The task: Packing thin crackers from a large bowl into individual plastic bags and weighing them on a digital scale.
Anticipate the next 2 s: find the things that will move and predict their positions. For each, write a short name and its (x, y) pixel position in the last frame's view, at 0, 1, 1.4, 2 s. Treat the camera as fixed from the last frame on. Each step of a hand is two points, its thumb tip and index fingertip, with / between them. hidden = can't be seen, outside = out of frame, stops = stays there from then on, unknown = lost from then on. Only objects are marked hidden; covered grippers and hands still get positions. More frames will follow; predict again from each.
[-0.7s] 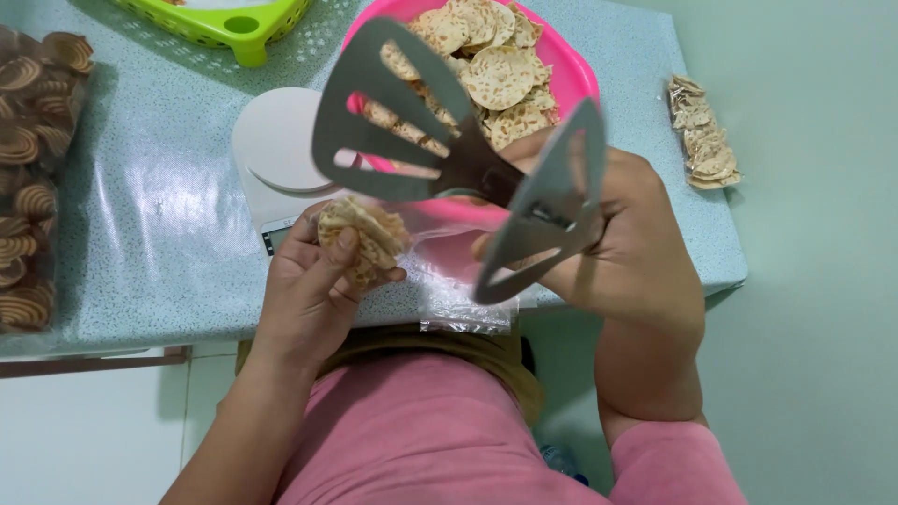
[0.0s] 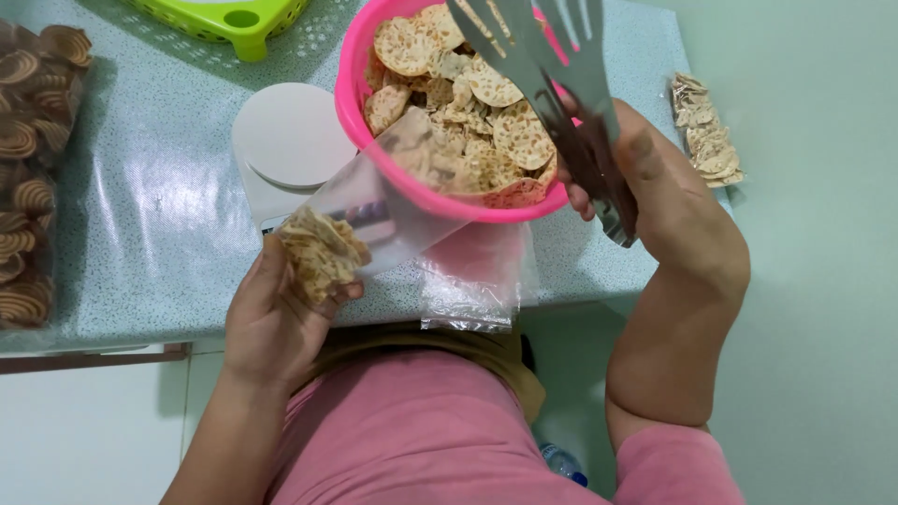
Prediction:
metal slotted tongs: (572, 105) (494, 135) (481, 137) (492, 136)
clear plastic bag partly filled with crackers: (362, 222) (330, 229) stops
left hand: (273, 239)/(324, 216) (248, 243)/(293, 226) stops
right hand: (628, 135)/(563, 155) (498, 161)/(518, 110) (484, 151)/(483, 112) (497, 157)/(508, 115)

